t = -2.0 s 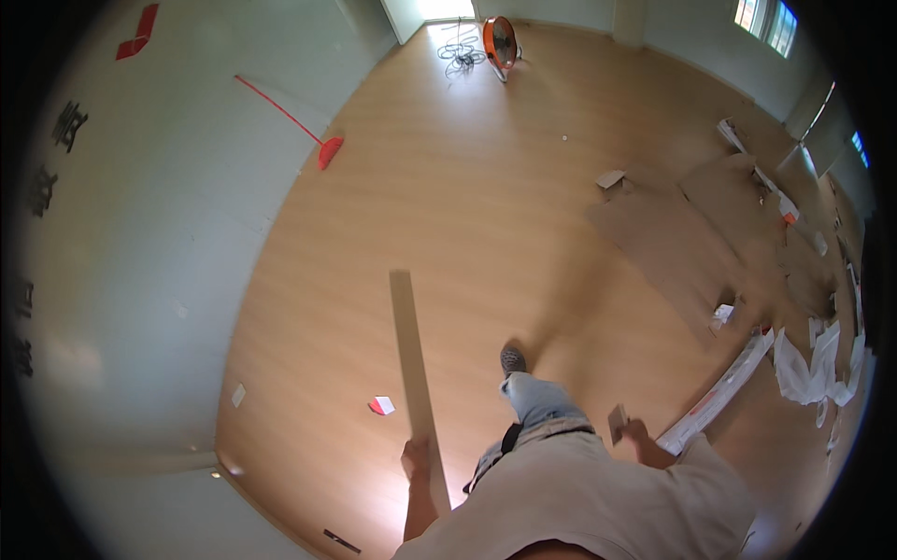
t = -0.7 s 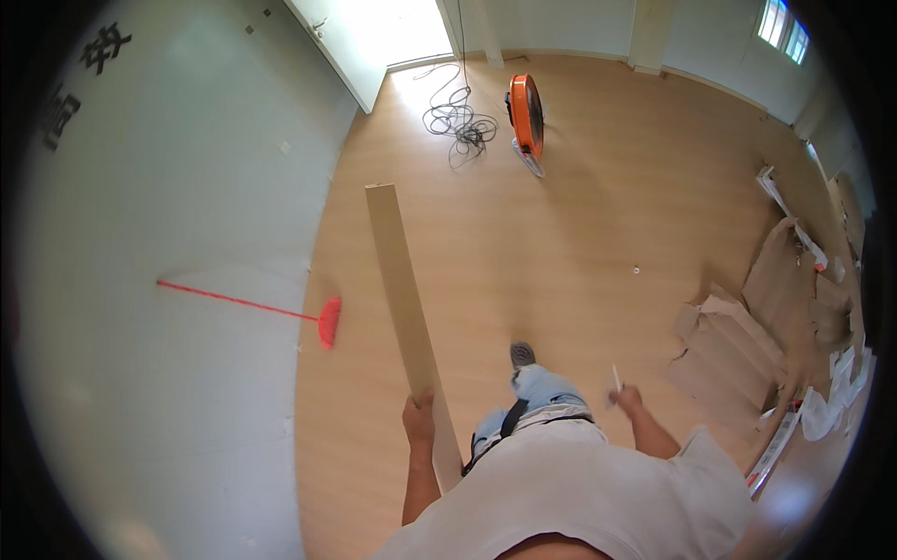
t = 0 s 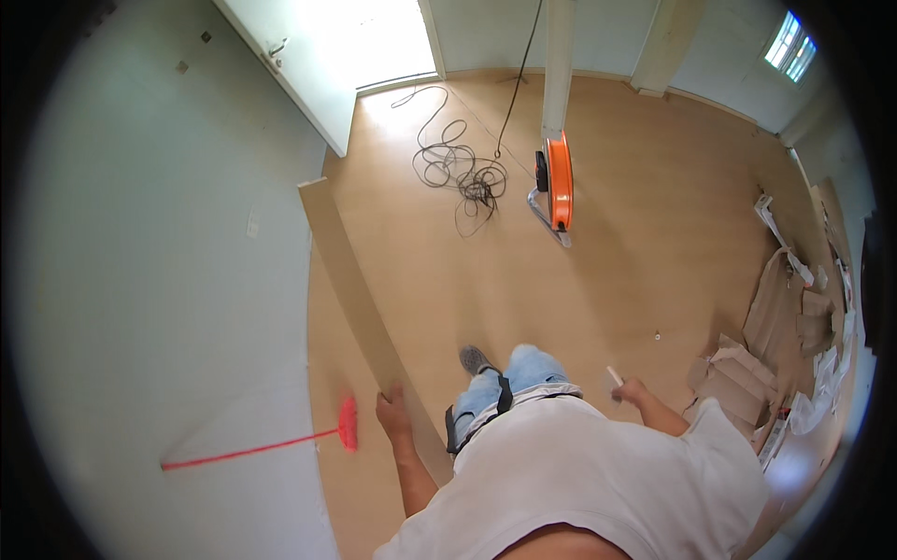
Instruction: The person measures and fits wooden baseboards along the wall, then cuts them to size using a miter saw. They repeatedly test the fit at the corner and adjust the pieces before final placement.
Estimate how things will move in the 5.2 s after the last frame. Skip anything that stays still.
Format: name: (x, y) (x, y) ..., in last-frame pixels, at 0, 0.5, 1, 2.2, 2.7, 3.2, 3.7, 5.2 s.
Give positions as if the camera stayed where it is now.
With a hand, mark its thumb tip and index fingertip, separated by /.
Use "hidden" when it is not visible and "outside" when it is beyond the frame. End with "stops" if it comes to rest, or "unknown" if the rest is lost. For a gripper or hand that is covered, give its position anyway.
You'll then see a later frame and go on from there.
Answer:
long wooden baseboard: (373, 336) (327, 176) (307, 99) (309, 4) outside outside outside outside
short baseboard piece: (614, 381) (531, 287) (482, 140) (425, 32) (406, 14) (427, 28) outside outside
left hand: (395, 382)/(392, 388) (338, 208)/(338, 222) (317, 119)/(317, 130) (322, 12)/(321, 19) (333, 2)/(334, 8) outside outside outside
right hand: (612, 391)/(617, 386) (528, 295)/(537, 298) (480, 143)/(490, 150) (422, 30)/(431, 35) (403, 12)/(411, 18) (421, 26)/(425, 32) outside outside

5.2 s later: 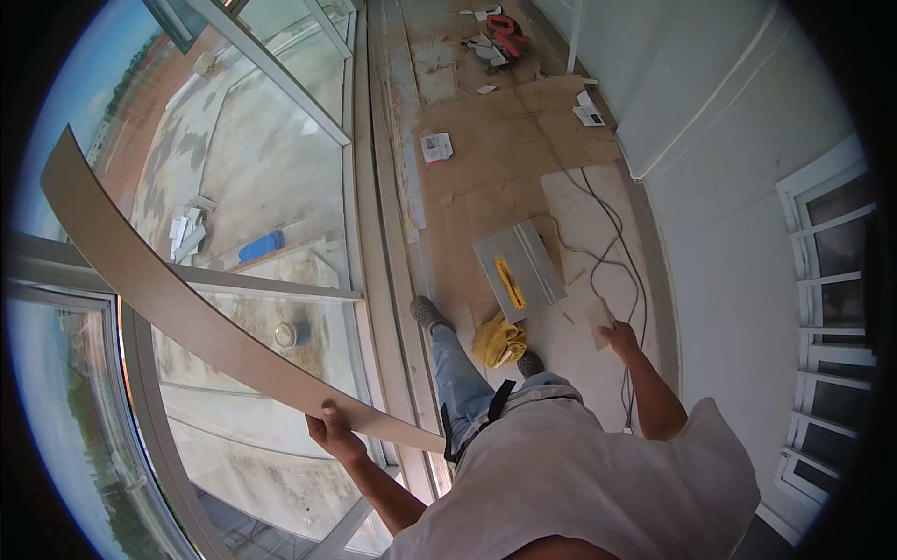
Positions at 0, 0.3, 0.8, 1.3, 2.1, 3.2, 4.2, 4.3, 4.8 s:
long wooden baseboard: (217, 343) (200, 221) (210, 98) (241, 21) outside outside (473, 36) stops
short baseboard piece: (600, 323) (572, 330) (514, 288) (487, 140) (460, 97) (438, 10) (455, 59) stops
left hand: (326, 403)/(324, 393) (275, 282)/(279, 276) (261, 139)/(264, 138) (286, 49)/(286, 49) outside outside (468, 30)/(471, 30) (469, 32)/(472, 31) (476, 33)/(479, 31)
right hand: (600, 332)/(605, 333) (567, 335)/(577, 339) (514, 298)/(522, 306) (486, 152)/(496, 159) (459, 106)/(466, 117) (433, 18)/(431, 26) (451, 66)/(456, 71) (452, 68)/(458, 71) (465, 71)/(467, 73)

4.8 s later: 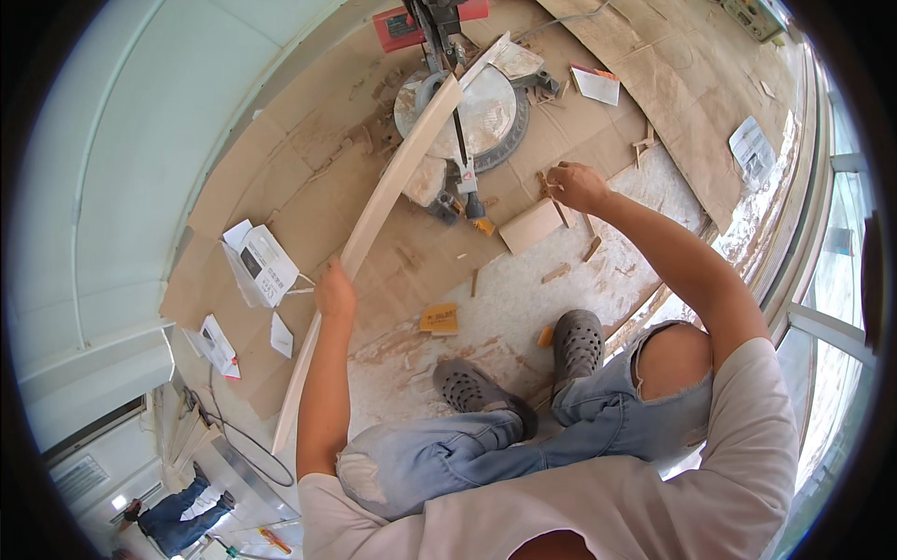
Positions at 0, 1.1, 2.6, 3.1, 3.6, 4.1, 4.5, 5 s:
long wooden baseboard: (353, 255) (371, 213) (370, 196) stops
left hand: (345, 273)/(335, 266) (401, 165)/(398, 159) (419, 159)/(401, 151) stops
right hand: (554, 189)/(553, 183) outside outside outside outside outside outside outside

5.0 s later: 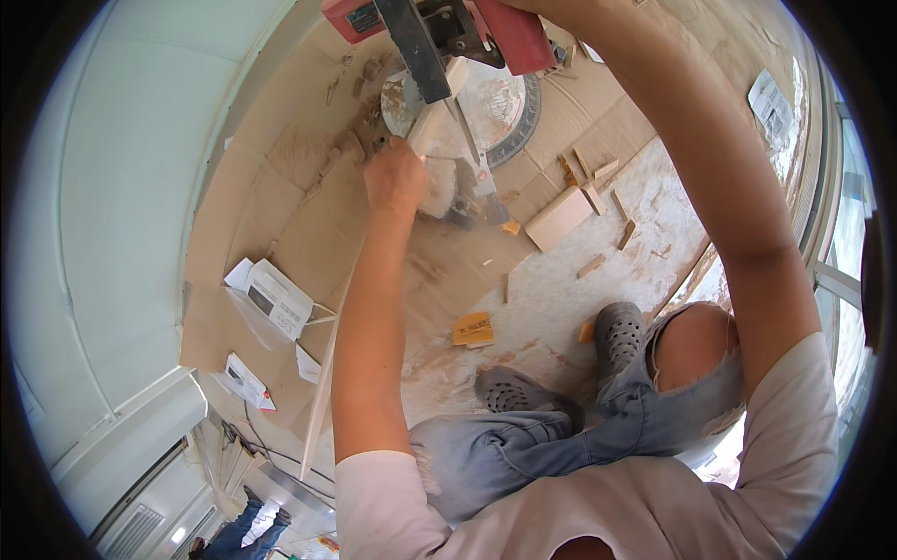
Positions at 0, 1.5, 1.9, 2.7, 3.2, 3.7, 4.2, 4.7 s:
long wooden baseboard: (370, 221) (366, 221) (402, 143) (415, 134) stops
short baseboard piece: (558, 220) (558, 220) (558, 220) (558, 220) (558, 220) (562, 226) (570, 223) (578, 218)
small baseboard offcut: hidden (453, 72) (453, 72) (580, 61) (634, 173) stops
right hand: outside outside (472, 27)/(470, 21) (583, 57)/(592, 53) (628, 157)/(627, 144) (586, 219)/(579, 197) (592, 219)/(590, 199) (600, 215)/(601, 198)

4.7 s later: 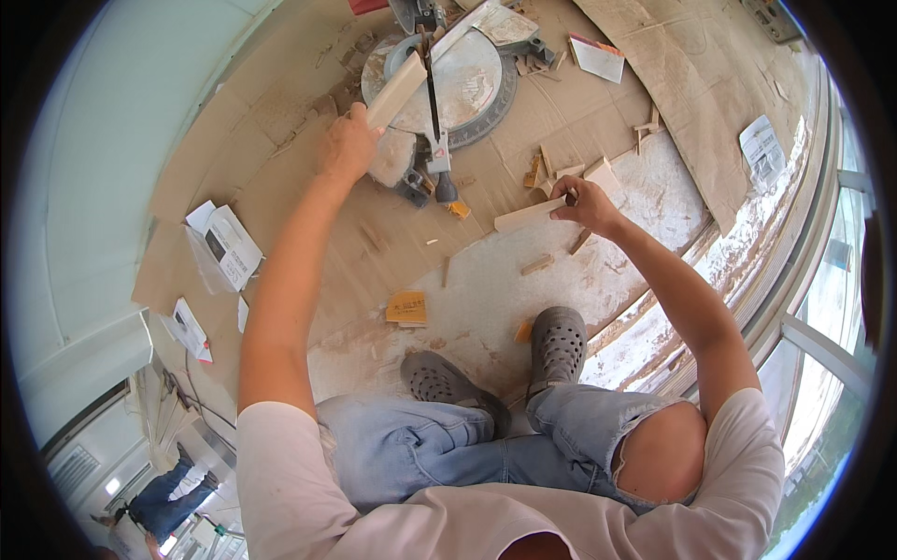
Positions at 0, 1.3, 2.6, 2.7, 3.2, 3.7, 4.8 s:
long wooden baseboard: (383, 106) (400, 272) (323, 208) (330, 200) (322, 213) (310, 226) (313, 211)
short baseboard piece: (530, 214) (560, 226) stops
left hand: (379, 130)/(359, 123) (365, 314)/(352, 300) (311, 239)/(303, 229) (332, 211)/(319, 200) (372, 156)/(362, 148) (361, 148)/(360, 143) (370, 147)/(355, 141)
right hand: (555, 216)/(559, 200) (605, 174)/(611, 172) (441, 205)/(453, 199) (435, 204)/(448, 195) (457, 204)/(456, 188) (530, 165)/(516, 155) (588, 195)/(589, 190)

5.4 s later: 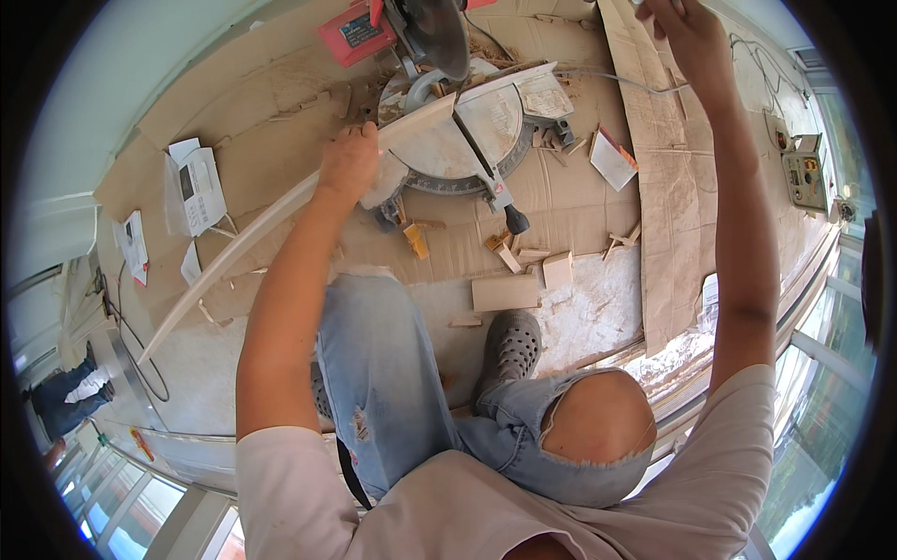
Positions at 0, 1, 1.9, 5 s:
long wooden baseboard: (292, 202) (297, 197) (287, 202) (323, 309)
red miter saw: (451, 115) (461, 106) (474, 105) (452, 114)
left hand: (377, 153)/(365, 141) (387, 150)/(373, 136) (388, 151)/(373, 137) (458, 181)/(449, 157)
right hand: outside/(646, 6) outside (567, 18)/(557, 10) outside

